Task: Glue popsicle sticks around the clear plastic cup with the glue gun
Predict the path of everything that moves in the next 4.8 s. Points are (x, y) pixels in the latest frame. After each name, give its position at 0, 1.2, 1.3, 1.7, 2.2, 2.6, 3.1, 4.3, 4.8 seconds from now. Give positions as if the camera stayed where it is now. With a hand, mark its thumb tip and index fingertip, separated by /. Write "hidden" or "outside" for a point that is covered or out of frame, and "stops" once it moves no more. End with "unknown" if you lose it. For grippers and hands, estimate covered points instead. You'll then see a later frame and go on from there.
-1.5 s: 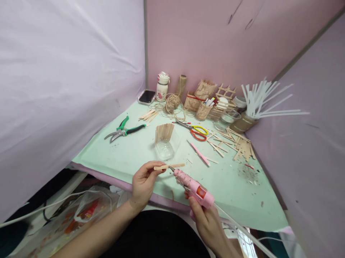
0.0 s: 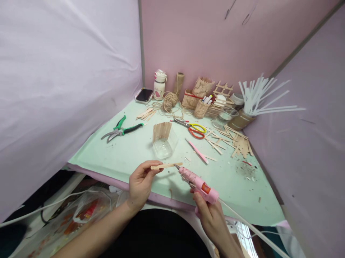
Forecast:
pink hot glue gun: (203, 188) (211, 185) (218, 183) (236, 177) (234, 178) stops
wooden popsicle stick: (166, 166) (161, 163) (152, 159) (142, 145) (133, 148) (114, 142) (141, 141) (149, 138) (146, 137)
left hand: (157, 167)/(158, 164) (150, 165)/(150, 162) (144, 160)/(144, 157) (135, 142)/(136, 140) (130, 145)/(131, 144) (111, 142)/(113, 141) (141, 135)/(143, 134) (147, 139)/(149, 133) (145, 140)/(149, 123)
right hand: (196, 191)/(189, 182) (203, 188)/(195, 179) unknown

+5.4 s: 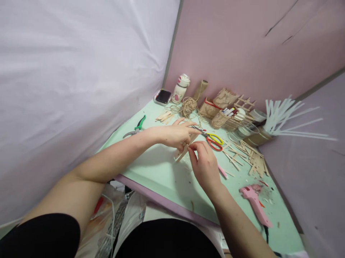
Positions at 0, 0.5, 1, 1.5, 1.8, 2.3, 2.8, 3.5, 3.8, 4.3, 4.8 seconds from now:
wooden popsicle stick: (182, 154) (186, 157) (188, 158) (189, 157) (190, 157) hidden hidden hidden hidden hidden hidden
clear plastic cup with popsicle sticks: (184, 152) (187, 155) (190, 156) (191, 156) (192, 155) (202, 136) (215, 144) (222, 157) (223, 161) (220, 163) (205, 133)
left hand: (180, 149)/(182, 151) (184, 152)/(184, 154) (187, 152)/(186, 155) (189, 153)/(188, 156) (191, 154)/(189, 157) (204, 132)/(197, 135) (211, 141)/(205, 145) (217, 158)/(211, 155) (216, 161)/(211, 158) (215, 163)/(210, 160) (205, 138)/(198, 136)
right hand: (190, 147)/(188, 150) (194, 151)/(192, 153) (198, 152)/(197, 155) (198, 150)/(197, 154) (198, 151)/(197, 154) (227, 153)/(236, 144) (236, 158)/(236, 157) (247, 174)/(243, 171) (250, 178)/(246, 175) (246, 178)/(241, 175) (248, 197)/(261, 200)

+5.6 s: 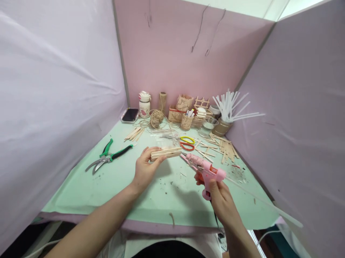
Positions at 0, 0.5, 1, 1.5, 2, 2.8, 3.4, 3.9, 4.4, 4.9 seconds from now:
pink hot glue gun: (208, 173) (206, 171) (206, 171) (205, 172) (206, 173) (204, 173) (204, 173) (207, 173) (219, 166) (228, 185)
clear plastic cup with popsicle sticks: (166, 146) (168, 148) (168, 149) (169, 149) (169, 149) (169, 150) (170, 150) (169, 149) (167, 149) (171, 154)
left hand: (164, 156)/(162, 152) (167, 157)/(164, 154) (167, 158)/(165, 156) (168, 159)/(166, 156) (167, 159)/(166, 155) (168, 160)/(166, 156) (168, 160)/(166, 157) (168, 160)/(166, 156) (165, 155)/(162, 152) (168, 156)/(165, 155)
right hand: (210, 176)/(197, 176) (207, 173)/(196, 176) (207, 173)/(196, 178) (207, 174)/(197, 180) (207, 174)/(197, 182) (205, 175)/(197, 185) (205, 175)/(196, 185) (208, 174)/(201, 184) (217, 170)/(212, 174) (227, 185)/(232, 184)

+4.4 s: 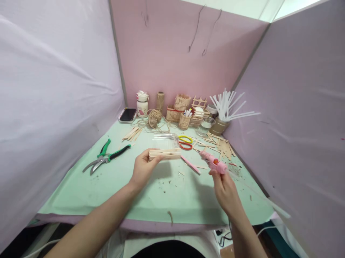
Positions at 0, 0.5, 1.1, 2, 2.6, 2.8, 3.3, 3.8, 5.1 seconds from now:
pink hot glue gun: (216, 165) (225, 183) (230, 187) stops
clear plastic cup with popsicle sticks: (164, 148) (169, 153) (170, 154) stops
left hand: (163, 155)/(160, 152) (165, 156)/(163, 155) (167, 158)/(164, 156) (167, 159)/(160, 151) (167, 158)/(159, 152) (167, 159)/(159, 153) (168, 162)/(160, 154) (169, 162)/(161, 154) (167, 158)/(159, 149)
right hand: (214, 169)/(209, 173) (224, 183)/(228, 181) (188, 157)/(185, 156) (187, 160)/(185, 157) (187, 159)/(184, 159) (187, 159)/(184, 159) (187, 158)/(190, 156) (187, 160)/(190, 156) (191, 156)/(190, 158)

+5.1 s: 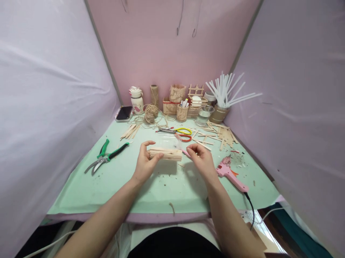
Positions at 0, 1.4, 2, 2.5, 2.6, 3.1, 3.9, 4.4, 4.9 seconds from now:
clear plastic cup with popsicle sticks: (165, 150) (166, 151) (165, 147) (166, 149) (167, 150) (167, 151) (166, 149) (166, 148) (161, 143)
left hand: (162, 153)/(154, 144) (160, 151)/(154, 145) (162, 152)/(158, 149) (163, 151)/(166, 148) (164, 152)/(166, 149) (164, 153)/(167, 150) (169, 160)/(167, 147) (167, 157)/(167, 145) (160, 151)/(159, 142)
right hand: (187, 148)/(187, 149) (183, 152)/(182, 155) (181, 147)/(179, 144) (181, 148)/(178, 145) (182, 148)/(179, 145) (182, 149)/(179, 146) (181, 149)/(181, 140) (180, 150)/(179, 143) (190, 147)/(190, 144)

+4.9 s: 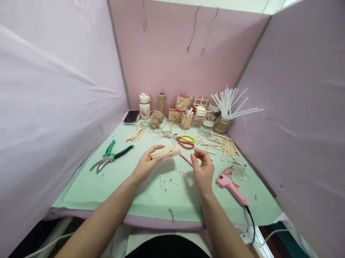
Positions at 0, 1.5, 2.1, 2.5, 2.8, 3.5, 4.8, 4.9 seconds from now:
clear plastic cup with popsicle sticks: (165, 148) (167, 150) (168, 152) (166, 149) (164, 149) (169, 161) (165, 165) (165, 164)
left hand: (165, 155)/(164, 147) (169, 159)/(167, 152) (172, 161)/(169, 152) (167, 157)/(164, 148) (166, 157)/(163, 148) (162, 158)/(171, 153) (166, 160)/(167, 161) (165, 158)/(164, 159)
right hand: (193, 154)/(194, 151) (184, 154)/(183, 156) (182, 155)/(181, 157) (191, 156)/(190, 157) (186, 162)/(185, 166) (179, 158)/(177, 156) (172, 159)/(169, 159) (175, 157)/(171, 153)

